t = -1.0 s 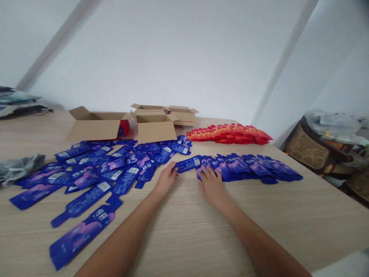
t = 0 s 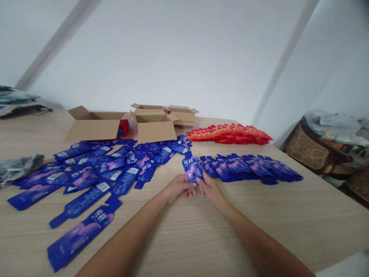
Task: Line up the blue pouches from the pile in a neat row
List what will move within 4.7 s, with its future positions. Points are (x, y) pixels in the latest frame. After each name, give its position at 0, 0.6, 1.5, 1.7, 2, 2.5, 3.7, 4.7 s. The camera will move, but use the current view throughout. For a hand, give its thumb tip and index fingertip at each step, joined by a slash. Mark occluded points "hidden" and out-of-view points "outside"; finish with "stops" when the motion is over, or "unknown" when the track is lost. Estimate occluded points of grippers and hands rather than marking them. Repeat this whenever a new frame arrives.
blue pouch: (192, 169) (202, 169) (200, 165) (200, 165) hidden hidden hidden hidden
blue pouch: hidden (164, 155) (189, 172) (188, 178) (193, 172) (196, 167) (200, 169) (200, 169)
blue pouch: hidden hidden hidden hidden (171, 160) (171, 160) (173, 162) (190, 171)
left hand: (198, 184)/(196, 190) (176, 165)/(176, 169) (182, 167)/(180, 172) (184, 167)/(182, 163) (197, 173)/(197, 178) (197, 174)/(190, 184) (175, 173)/(173, 163) (184, 162)/(185, 162)
right hand: (197, 178)/(197, 181) (210, 169)/(210, 174) (203, 173)/(202, 163) (196, 177)/(194, 182) (199, 175)/(198, 181) (204, 171)/(205, 177) (208, 179)/(202, 170) (192, 182)/(194, 186)

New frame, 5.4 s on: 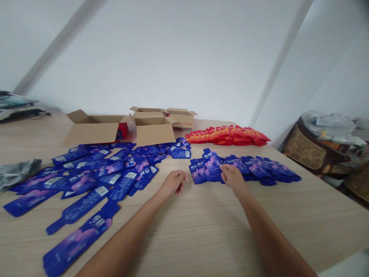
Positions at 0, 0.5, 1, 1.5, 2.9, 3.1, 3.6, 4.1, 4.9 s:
blue pouch: (212, 164) (219, 169) hidden hidden hidden hidden hidden hidden hidden
blue pouch: (180, 153) (180, 153) (180, 159) (187, 184) hidden (231, 167) (230, 165) hidden hidden
left hand: (188, 172)/(187, 181) (173, 161)/(174, 156) (176, 166)/(177, 159) (183, 176)/(181, 178) (171, 166)/(170, 172) (158, 169)/(154, 164) (153, 168)/(154, 167) (155, 171)/(153, 164) (151, 168)/(155, 163)
right hand: (219, 166)/(222, 177) (229, 167)/(232, 170) (208, 175)/(206, 167) (198, 179)/(196, 172) unknown

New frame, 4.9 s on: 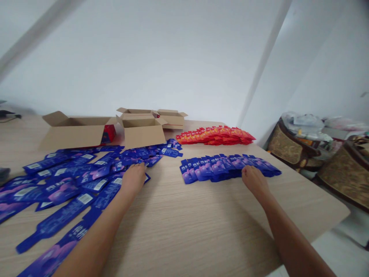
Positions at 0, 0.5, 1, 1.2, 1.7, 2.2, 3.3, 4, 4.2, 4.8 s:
blue pouch: (138, 176) (178, 185) (182, 179) (186, 182) (183, 175) (231, 159) hidden hidden hidden hidden
blue pouch: hidden (134, 185) (134, 185) (134, 185) (134, 185) (134, 185) (181, 176) (179, 175) (180, 175) (175, 174)
left hand: (141, 171)/(145, 166) (181, 174)/(178, 179) (183, 184)/(184, 184) (180, 181)/(186, 176) (191, 186)/(188, 192) (172, 169)/(171, 178) (176, 179)/(184, 176) (189, 194)/(190, 199) (189, 191)/(189, 196) (186, 178)/(187, 178)
right hand: (246, 171)/(245, 173) (190, 175)/(189, 176) (199, 170)/(190, 184) (190, 179)/(187, 183) (189, 180)/(188, 184) (240, 156)/(237, 163) (190, 173)/(178, 185) (186, 183)/(185, 189) (187, 182)/(188, 192) (191, 187)/(184, 175)

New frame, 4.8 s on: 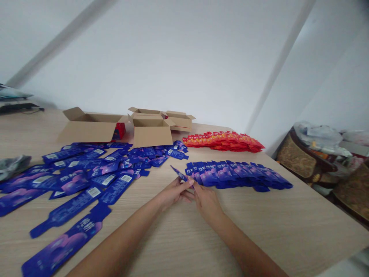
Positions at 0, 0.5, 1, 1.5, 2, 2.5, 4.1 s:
blue pouch: (182, 176) (187, 179) (226, 172) (226, 172) hidden hidden hidden
blue pouch: hidden (160, 160) (160, 160) (160, 160) (161, 164) (165, 178) (235, 165)
left hand: (193, 181)/(193, 181) (192, 181)/(188, 196) (167, 166)/(167, 174) (157, 169)/(158, 169) (163, 175)/(164, 170) (165, 186)/(161, 169) (186, 177)/(183, 191)
right hand: (196, 191)/(190, 178) (197, 181)/(198, 189) (225, 173)/(224, 175) (225, 173)/(227, 168) (210, 179)/(207, 172) (189, 198)/(180, 192) (242, 166)/(241, 174)

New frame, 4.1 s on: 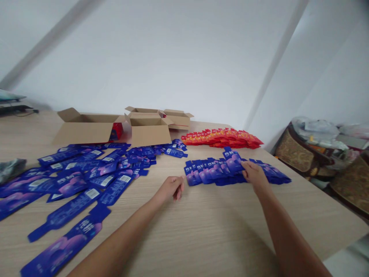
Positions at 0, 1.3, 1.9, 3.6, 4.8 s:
blue pouch: (175, 153) (163, 158) (172, 161) (263, 169) hidden
left hand: (185, 176)/(182, 189) (159, 168)/(159, 167) (170, 168)/(171, 168) (173, 173)/(174, 177) (158, 175)/(160, 177)
right hand: (241, 162)/(240, 170) (170, 161)/(167, 158) (185, 169)/(182, 157) (258, 167)/(261, 173) (194, 186)/(192, 189)

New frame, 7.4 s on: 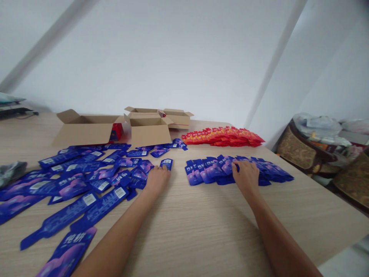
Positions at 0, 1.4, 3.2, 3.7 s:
blue pouch: hidden (190, 168) (270, 167) hidden
right hand: (235, 165)/(235, 163) (206, 175)/(205, 183) (274, 167)/(276, 176) (243, 159)/(243, 162)

